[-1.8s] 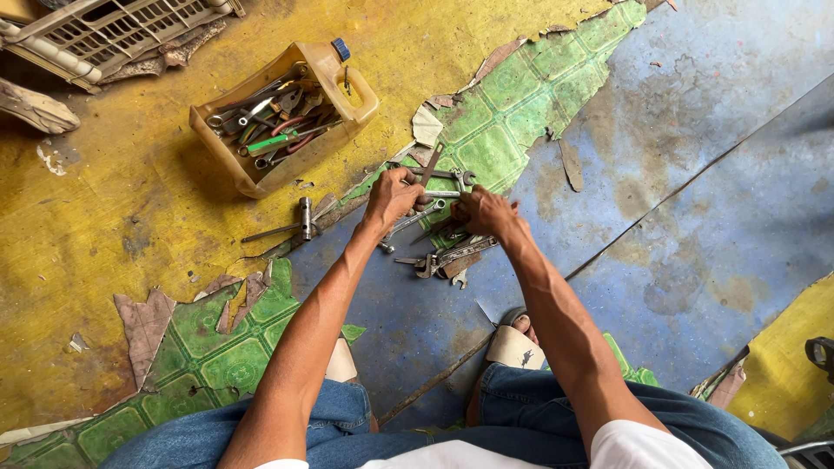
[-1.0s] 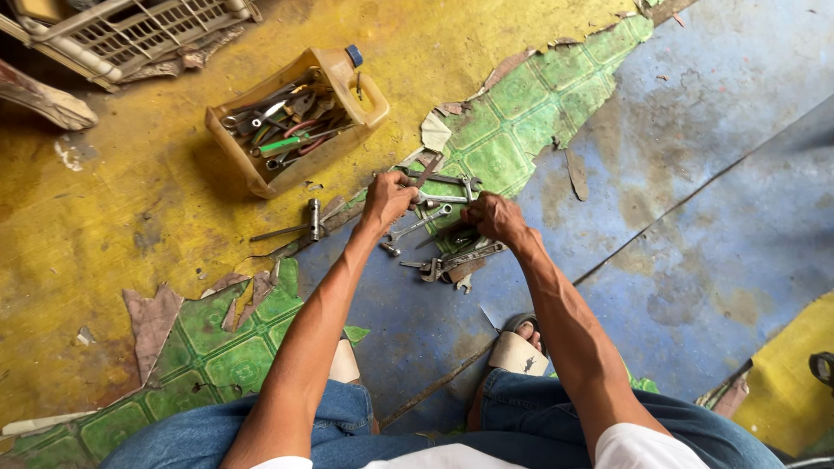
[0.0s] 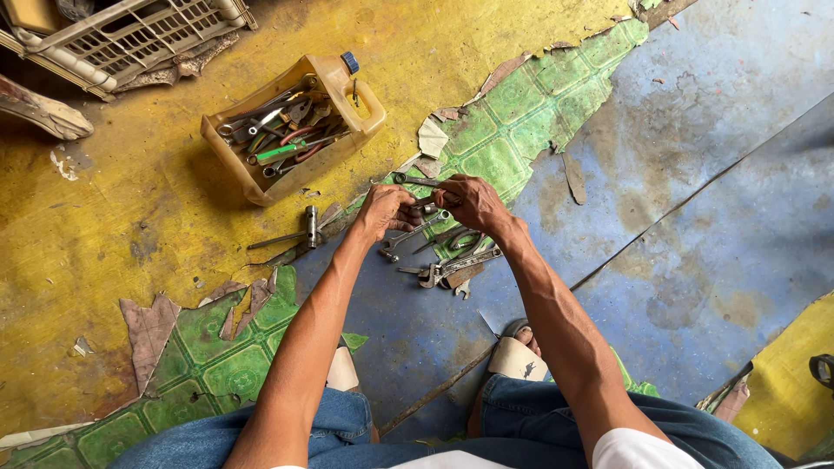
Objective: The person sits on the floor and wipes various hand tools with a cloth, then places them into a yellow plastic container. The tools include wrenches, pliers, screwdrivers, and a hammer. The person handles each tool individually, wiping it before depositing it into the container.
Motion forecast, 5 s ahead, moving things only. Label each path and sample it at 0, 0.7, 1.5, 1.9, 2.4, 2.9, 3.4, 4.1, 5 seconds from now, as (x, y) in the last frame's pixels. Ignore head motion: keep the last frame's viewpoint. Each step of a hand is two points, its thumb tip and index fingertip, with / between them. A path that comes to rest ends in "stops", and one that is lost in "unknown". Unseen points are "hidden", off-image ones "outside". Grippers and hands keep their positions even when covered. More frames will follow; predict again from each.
reddish-brown cloth: (442, 199) (459, 179) (482, 199) (483, 200) (489, 199) (466, 206) (447, 193) (500, 149) (432, 183)
flat rusty metal tool: hidden (394, 169) (316, 136) (313, 128) hidden hidden hidden hidden hidden
steel socket extension bar: hidden hidden hidden hidden hidden hidden (428, 182) (468, 162) (422, 154)
left hand: (418, 192)/(423, 197) (383, 166)/(385, 172) (308, 130)/(311, 141) (306, 126)/(306, 132) (320, 116)/(303, 105) (404, 157)/(394, 142) (445, 174)/(445, 178) (460, 179)/(454, 184) (417, 142)/(433, 147)
right hand: (434, 194)/(428, 188) (440, 175)/(447, 179) (459, 201)/(476, 195) (465, 198)/(478, 199) (473, 187)/(483, 195) (447, 193)/(471, 209) (442, 147)/(441, 159) (535, 109)/(511, 109) (422, 155)/(432, 174)

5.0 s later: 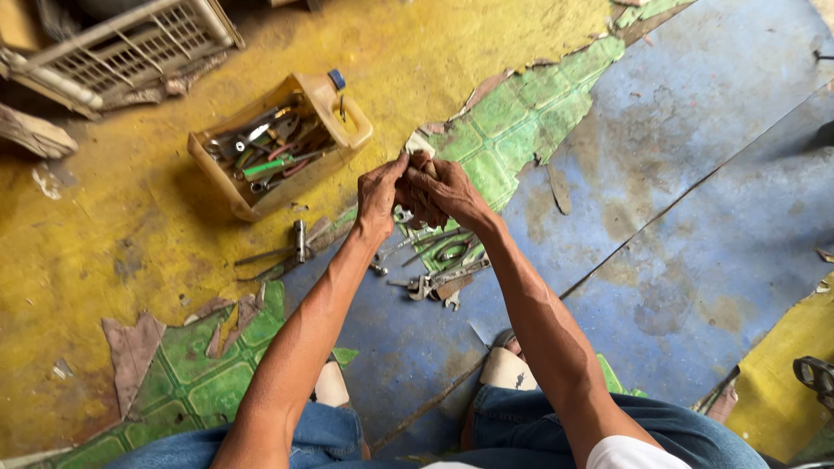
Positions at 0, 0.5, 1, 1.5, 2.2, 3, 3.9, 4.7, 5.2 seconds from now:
reddish-brown cloth: (420, 195) (417, 206) (473, 234) (504, 243) (448, 186) (447, 210) (419, 215) (484, 196) (461, 214)
dark needle-nose pliers: (448, 249) (448, 249) (448, 249) (476, 249) (452, 216) (439, 189) (396, 201) (357, 190) (361, 197)
steel socket extension bar: (409, 167) (402, 176) (397, 184) (423, 208) hidden hidden hidden hidden hidden
left hand: (404, 155)/(420, 160) (396, 160)/(404, 158) (408, 181)/(406, 185) (440, 210)/(431, 219) (444, 197)/(439, 207) (416, 169)/(422, 187) (401, 168)/(402, 179) (354, 148)/(360, 160) (352, 157)/(363, 169)
right hand: (409, 168)/(420, 187) (406, 185)/(412, 192) (453, 230)/(474, 246) (479, 232)/(491, 242) (452, 145)/(447, 152) (436, 159)/(437, 183) (411, 192)/(411, 197) (468, 179)/(470, 187) (457, 213)/(453, 200)

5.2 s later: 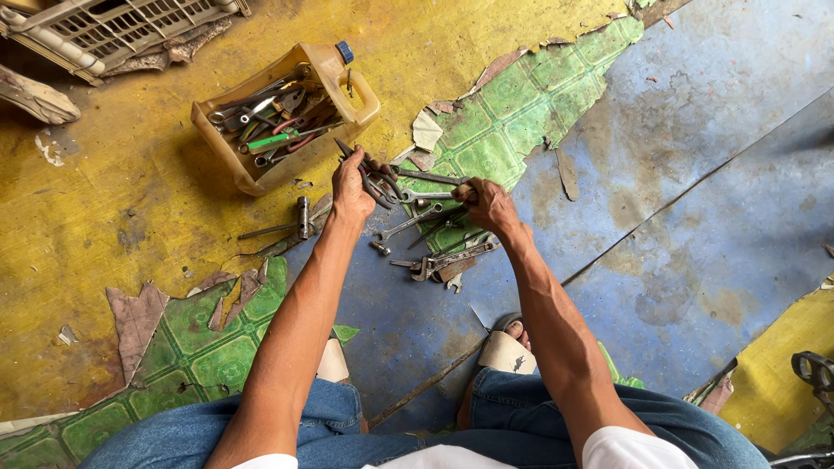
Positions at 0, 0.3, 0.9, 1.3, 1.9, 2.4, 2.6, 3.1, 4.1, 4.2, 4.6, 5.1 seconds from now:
reddish-brown cloth: (467, 197) (461, 201) (428, 204) (422, 194) (411, 179) (438, 181) (445, 194) (441, 186) (467, 242) (462, 226) (466, 258) (438, 166)
dark needle-nose pliers: (366, 176) (365, 170) (357, 175) (363, 186) (374, 172) (395, 163) (399, 162) (398, 155) (393, 165) (394, 166) (388, 169) (394, 174)
small steel socket: hidden hidden hidden hidden (394, 162) (412, 156) (417, 157) (419, 153) (412, 166) (413, 167) hidden hidden
adjustable wrench: (442, 263) (442, 263) (442, 263) (442, 263) (442, 263) (442, 263) (442, 263) (442, 263) (442, 263) (441, 252) (412, 233) (412, 233)
left hand: (358, 135)/(369, 147) (336, 127)/(366, 142) (342, 128)/(361, 142) (383, 160)/(382, 170) (400, 153)/(402, 156) (426, 168)/(420, 166) (434, 170)/(429, 166) (435, 161)/(431, 165) (413, 140)/(414, 152) (413, 140)/(412, 155) (403, 142)/(405, 159) (403, 148)/(417, 151)
right hand: (462, 196)/(459, 182) (459, 204)/(454, 193) (421, 204)/(418, 193) (405, 178)/(418, 187) (401, 135)/(400, 141) (420, 136)/(415, 141) (425, 140)/(420, 154) (433, 134)/(424, 138) (466, 240)/(471, 244) (455, 229)/(462, 231) (469, 259)/(464, 246) (435, 147)/(430, 137)

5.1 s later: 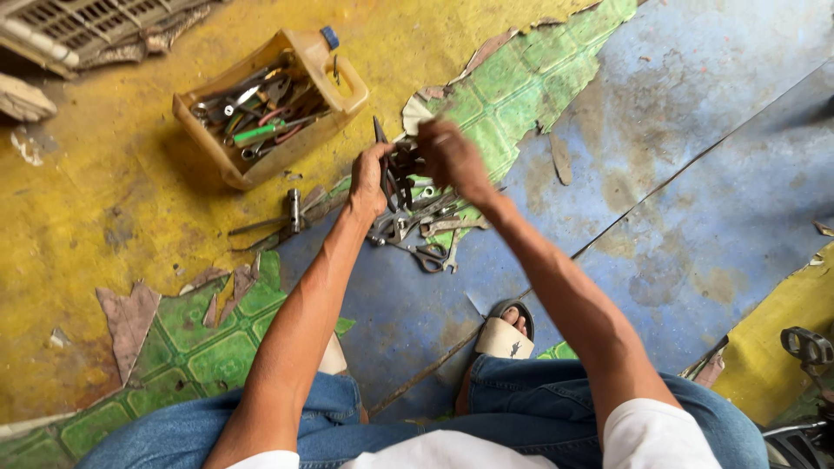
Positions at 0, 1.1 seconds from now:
reddish-brown cloth: (430, 154) (418, 107)
dark needle-nose pliers: (386, 163) (360, 126)
left hand: (394, 136)/(408, 139) (363, 88)/(383, 83)
right hand: (427, 135)/(421, 124) (401, 48)/(398, 54)

